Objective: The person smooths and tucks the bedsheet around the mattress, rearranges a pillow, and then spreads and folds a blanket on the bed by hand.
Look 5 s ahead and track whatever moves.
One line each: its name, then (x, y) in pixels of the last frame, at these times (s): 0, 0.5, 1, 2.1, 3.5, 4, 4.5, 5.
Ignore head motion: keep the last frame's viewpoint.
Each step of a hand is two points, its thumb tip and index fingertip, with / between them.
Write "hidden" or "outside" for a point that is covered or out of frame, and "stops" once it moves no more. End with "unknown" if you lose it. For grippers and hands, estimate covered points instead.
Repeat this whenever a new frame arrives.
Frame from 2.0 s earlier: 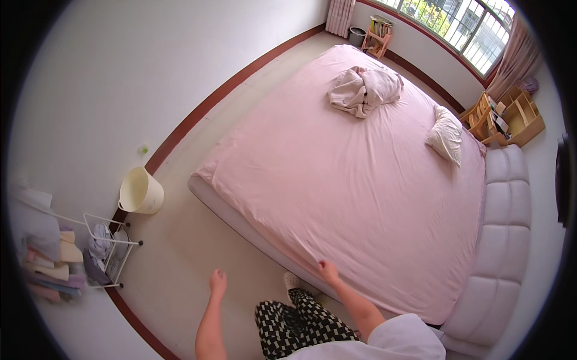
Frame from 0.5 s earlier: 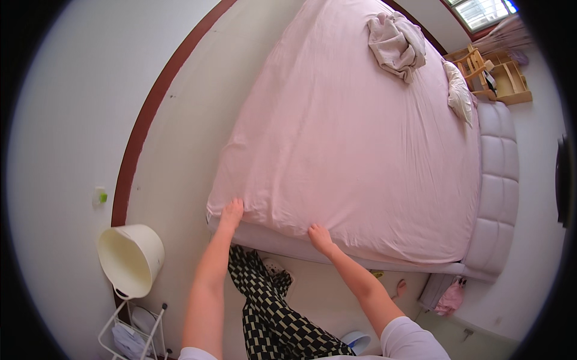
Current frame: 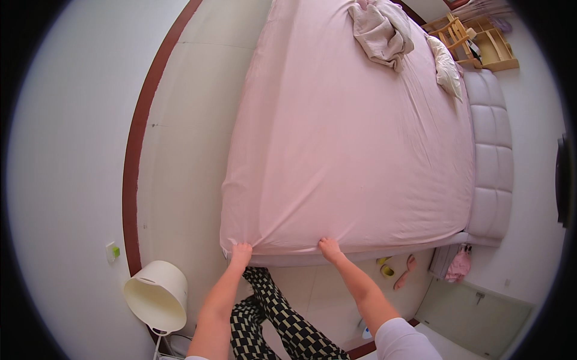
pink bedsheet: (347, 126) (364, 116) (371, 73) (369, 72) (321, 38) (336, 5) (344, 4) (348, 3)
left hand: (247, 249)/(248, 249) (239, 248)/(241, 246) (198, 175)/(201, 173) (279, 23)/(284, 24) (291, 15)/(289, 16) outside outside outside
right hand: (324, 247)/(321, 245) (300, 240)/(301, 237) (261, 187)/(263, 189) (281, 67)/(287, 66) (287, 41)/(287, 43) outside outside outside

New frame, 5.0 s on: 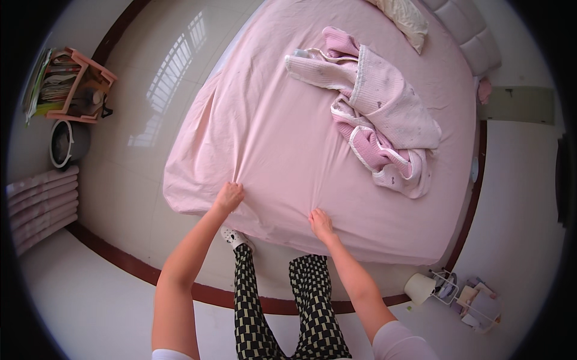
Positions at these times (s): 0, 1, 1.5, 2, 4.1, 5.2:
pink bedsheet: (316, 139) (306, 118) (302, 113) (307, 115) (301, 93) (355, 43)
left hand: (237, 196)/(237, 196) (199, 190)/(197, 177) (208, 178)/(203, 178) (193, 185)/(192, 188) (178, 83)/(185, 81) (253, 58)/(254, 59)
right hand: (310, 219)/(312, 217) (258, 206)/(257, 190) (231, 194)/(233, 184) (223, 199)/(225, 198) (210, 126)/(222, 125) (230, 101)/(234, 101)

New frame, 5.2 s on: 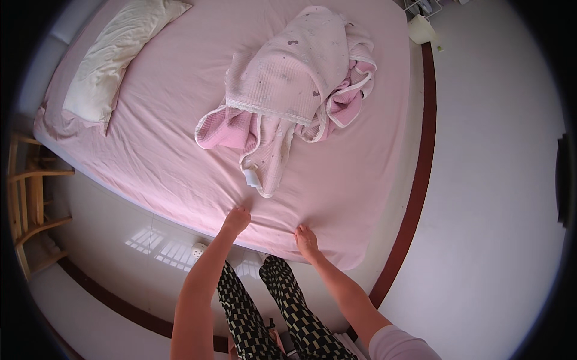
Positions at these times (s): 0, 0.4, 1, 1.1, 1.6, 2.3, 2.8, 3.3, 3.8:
pink bedsheet: (212, 103) (205, 99) (163, 100) (157, 97) (151, 95) (160, 86) (167, 73) (160, 78) (141, 85)
left hand: (244, 217)/(244, 215) (248, 223)/(247, 223) (182, 224)/(183, 218) (161, 221)/(162, 214) (131, 188)/(133, 178) (139, 173)/(140, 171) (133, 186)/(134, 186) (125, 181)/(129, 176) (84, 146)/(88, 135)
right hand: (297, 233)/(298, 231) (299, 254)/(299, 251) (247, 236)/(247, 235) (224, 228)/(224, 226) (180, 198)/(179, 181) (177, 191)/(178, 188) (170, 201)/(168, 196) (168, 196)/(171, 189) (104, 163)/(105, 151)

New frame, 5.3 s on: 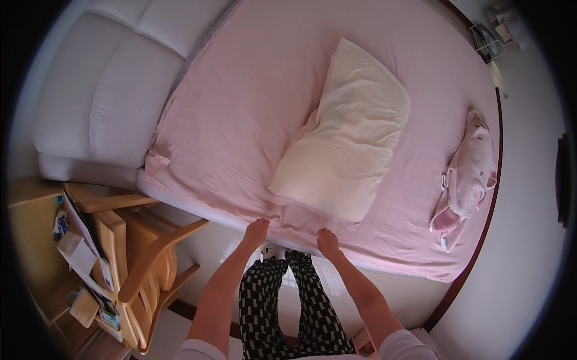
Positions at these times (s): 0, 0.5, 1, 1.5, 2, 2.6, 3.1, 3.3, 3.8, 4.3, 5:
pink bedsheet: (293, 112) (280, 107) (276, 90) (268, 80) (276, 78) (273, 67) (261, 47) (256, 46) (261, 59) (268, 67) (242, 80)
left hand: (265, 230)/(267, 224) (222, 165)/(217, 154) (207, 135)/(201, 128) (187, 133)/(187, 135) (188, 134)/(187, 135) (195, 76)/(190, 67) (195, 68)/(198, 63) (187, 67)/(187, 69) (194, 94)/(194, 85) (187, 96)/(191, 87) (167, 144)/(167, 132)
right hand: (318, 239)/(320, 234) (254, 184)/(257, 174) (267, 139)/(278, 139) (252, 137)/(257, 140) (249, 138)/(254, 139) (249, 102)/(252, 105) (214, 42)/(221, 42) (206, 37)/(206, 36) (203, 38)/(199, 40) (194, 56)/(190, 61) (177, 98)/(175, 100)

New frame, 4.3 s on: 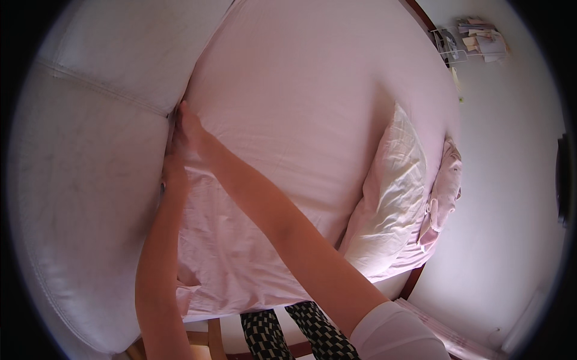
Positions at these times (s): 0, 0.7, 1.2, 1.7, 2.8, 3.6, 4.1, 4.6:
pink bedsheet: (311, 130) (295, 154) (283, 163) (287, 178) (321, 163) (351, 150) stops
cream pillow: (389, 193) (389, 193) (389, 193) (389, 193) (389, 193) (420, 216) (431, 233) (407, 248)
left hand: (172, 164)/(174, 146) (174, 252)/(170, 238) (171, 268)/(166, 260) (187, 293)/(180, 280) (206, 289)/(200, 287) (384, 225)/(363, 210) (388, 228)/(375, 220) (305, 262)/(293, 250)
right hand: (182, 100)/(169, 102) (177, 192)/(167, 188) (162, 236)/(157, 221) (231, 295)/(228, 284) (249, 305)/(245, 300) (403, 227)/(395, 223) (420, 236)/(406, 230) (371, 261)/(354, 254)

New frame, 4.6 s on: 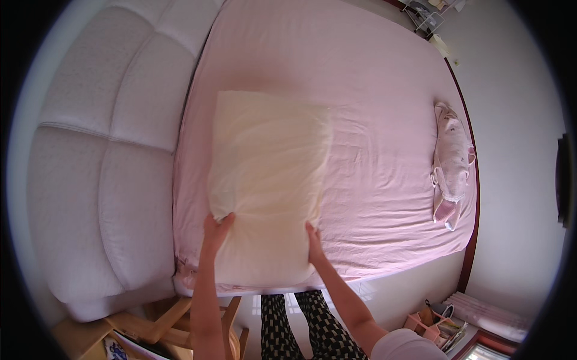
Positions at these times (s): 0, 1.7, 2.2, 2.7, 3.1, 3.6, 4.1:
cream pillow: (268, 184) (232, 191) (259, 202) stops
left hand: (232, 216)/(228, 211) (198, 248)/(189, 243) (342, 250)/(337, 247) (401, 247)/(397, 247) (413, 231)/(408, 230) (427, 205)/(418, 200) (452, 194)/(459, 182)
right hand: (308, 223)/(300, 222) (259, 232)/(258, 232) (415, 214)/(413, 213) (452, 194)/(450, 195) (456, 181)/(454, 181) (412, 223)/(411, 220) (400, 240)/(398, 239)

